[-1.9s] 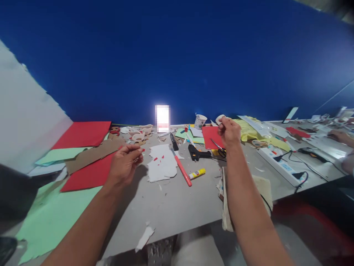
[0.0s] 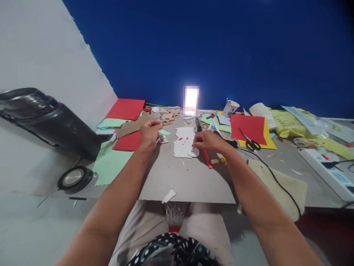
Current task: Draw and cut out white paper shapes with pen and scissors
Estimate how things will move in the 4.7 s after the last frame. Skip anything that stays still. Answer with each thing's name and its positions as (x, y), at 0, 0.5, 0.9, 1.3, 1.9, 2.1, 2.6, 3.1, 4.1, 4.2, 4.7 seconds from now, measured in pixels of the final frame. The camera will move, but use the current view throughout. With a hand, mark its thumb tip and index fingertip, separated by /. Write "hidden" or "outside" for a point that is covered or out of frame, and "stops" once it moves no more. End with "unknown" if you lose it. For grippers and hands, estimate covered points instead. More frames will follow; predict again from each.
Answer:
small round white paper cutout: (195, 151) (192, 153) (187, 138) (187, 135) (185, 136) stops
left hand: (164, 126)/(160, 124) (176, 132)/(172, 131) (183, 135)/(178, 134) (181, 131)/(175, 130) (181, 132)/(176, 131) (179, 132)/(175, 130) (176, 132)/(175, 129) (176, 130)/(171, 124) (176, 131)/(170, 124) (175, 130)/(170, 124) (179, 130)/(179, 126)
right hand: (194, 144)/(195, 146) (196, 155)/(196, 150) (192, 142)/(193, 140) (192, 137)/(193, 137) (190, 139)/(191, 138) (189, 140)/(190, 139) (186, 141)/(187, 140) (187, 139)/(187, 138) (183, 140)/(185, 139) (184, 139)/(185, 138) (186, 139)/(188, 139)

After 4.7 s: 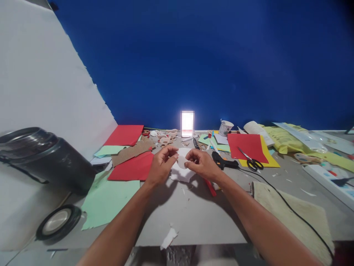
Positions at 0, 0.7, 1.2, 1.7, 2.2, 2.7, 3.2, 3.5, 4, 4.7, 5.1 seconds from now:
small round white paper cutout: (182, 162) (179, 160) (180, 159) (180, 159) (181, 160) (185, 156) (183, 159) (183, 160) (189, 164) (186, 164) (185, 165)
tiny red paper piece: hidden hidden (176, 152) (175, 153) (178, 152) (180, 151) (179, 154) (181, 158) (183, 162) (180, 161) (181, 158)
left hand: (178, 155)/(178, 151) (175, 157)/(168, 148) (169, 150)/(172, 153) (177, 154)/(175, 159) (178, 156)/(176, 161) (175, 152)/(178, 157) (180, 154)/(179, 160) (180, 155)/(178, 157) (172, 154)/(170, 153) (179, 155)/(179, 156) (182, 162)/(179, 156)
right hand: (186, 164)/(188, 164) (182, 164)/(183, 164) (183, 160)/(185, 159) (183, 162)/(185, 162) (185, 163)/(187, 162) (188, 159)/(189, 157) (188, 160)/(188, 160) (188, 162)/(188, 161) (195, 165)/(194, 165) (192, 166)/(189, 165) (190, 167)/(188, 167)

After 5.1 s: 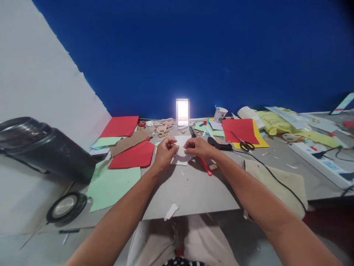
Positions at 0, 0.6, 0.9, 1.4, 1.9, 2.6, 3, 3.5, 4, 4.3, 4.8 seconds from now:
small light green paper piece: (159, 143) (159, 143) (159, 143) (159, 143) (159, 143) (159, 143) (162, 145) (182, 137) (182, 140) (183, 145) (180, 146)
small round white paper cutout: (181, 151) (183, 145) (183, 146) (187, 150) (188, 157) stops
tiny red paper piece: (177, 144) (178, 140) (178, 141) (181, 146) (180, 156) stops
left hand: (179, 148)/(176, 143) (182, 148)/(179, 150) (183, 149)/(179, 152) (171, 143)/(167, 141) (166, 145)/(165, 140) (151, 139)/(154, 136) (155, 145)/(158, 145) (178, 143)/(172, 139) (178, 143)/(173, 140) (181, 145)/(179, 143) (183, 149)/(179, 153)
right hand: (186, 152)/(185, 152) (188, 148)/(187, 147) (188, 148)/(187, 148) (193, 150)/(191, 151) (198, 139)/(197, 141) (206, 132)/(205, 134) (204, 133)/(205, 136) (190, 141)/(188, 142) (190, 133)/(189, 140) (184, 147)/(185, 148) (183, 148)/(183, 149)

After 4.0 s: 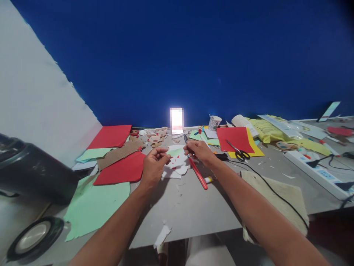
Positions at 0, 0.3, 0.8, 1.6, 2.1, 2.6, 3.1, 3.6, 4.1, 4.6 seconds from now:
black-handled scissors: (239, 153) (239, 153) (239, 153) (239, 153) (239, 153) (239, 153) (239, 153) (238, 152) (238, 150) (228, 134)
small light green paper piece: (175, 152) (176, 158) (173, 159) (173, 160) (174, 158) (176, 158) (175, 163) (177, 159) (173, 163) (170, 161)
left hand: (171, 155)/(167, 152) (174, 158)/(172, 155) (176, 161)/(172, 166) (175, 159)/(173, 163) (178, 159)/(176, 166) (176, 160)/(173, 164) (176, 158)/(174, 165) (181, 160)/(174, 165) (176, 159)/(171, 160) (173, 156)/(168, 158)
right hand: (184, 143)/(184, 151) (178, 159)/(180, 160) (177, 160)/(177, 160) (177, 156)/(173, 157) (176, 157)/(177, 161) (177, 152)/(179, 161) (176, 158)/(179, 162) (215, 144)/(217, 146) (237, 154)/(240, 153) (227, 141)/(225, 136)

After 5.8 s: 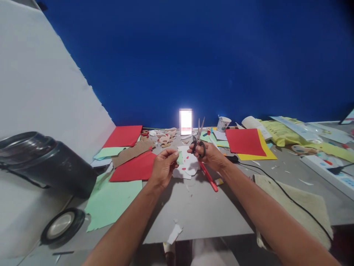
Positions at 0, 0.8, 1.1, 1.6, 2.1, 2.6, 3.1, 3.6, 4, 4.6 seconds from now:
black-handled scissors: (199, 142) (197, 148) (196, 150) (195, 150) (196, 149) (187, 150) (177, 160) stops
small light green paper piece: (180, 157) (186, 159) (186, 160) (186, 158) (186, 159) (172, 144) (170, 143) (172, 143) stops
left hand: (181, 153)/(175, 155) (183, 156)/(182, 159) (186, 158)/(182, 163) (183, 159)/(180, 164) (182, 159)/(179, 163) (173, 149)/(167, 151) (170, 148)/(165, 152) (174, 150)/(170, 154) stops
right hand: (193, 148)/(190, 148) (189, 161)/(190, 155) (188, 163)/(189, 157) (189, 162)/(190, 156) (189, 163)/(190, 157) (183, 155)/(184, 161) (177, 169)/(181, 175) (178, 170)/(180, 176) (178, 170)/(181, 177) (178, 171)/(184, 178)

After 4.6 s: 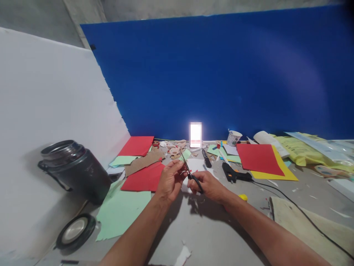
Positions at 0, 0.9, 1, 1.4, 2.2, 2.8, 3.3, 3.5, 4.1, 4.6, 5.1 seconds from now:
black-handled scissors: (190, 174) (190, 175) (191, 176) (190, 177) (190, 176) (190, 178) (190, 178) (190, 178) (190, 178) (190, 179) (206, 160)
small light green paper piece: (185, 156) (183, 157) (183, 157) (181, 160) (181, 159) (180, 159) (178, 158) (178, 159) (178, 158) (178, 159) (193, 173)
left hand: (185, 162)/(181, 165) (184, 162)/(179, 165) (183, 162)/(179, 165) (182, 163)/(177, 167) (183, 163)/(178, 167) (180, 163)/(176, 165) (178, 162)/(177, 166) (178, 162)/(176, 165) (177, 158)/(176, 162) (179, 160)/(176, 164) (195, 176)/(190, 178)
right hand: (189, 184)/(195, 192) (189, 185)/(196, 193) (189, 185)/(196, 193) (189, 187)/(196, 193) (188, 187)/(195, 193) (189, 189)/(194, 195) (189, 188)/(196, 195) (188, 188)/(196, 195) (188, 188)/(196, 195) (187, 189)/(196, 195) (195, 175)/(196, 168)

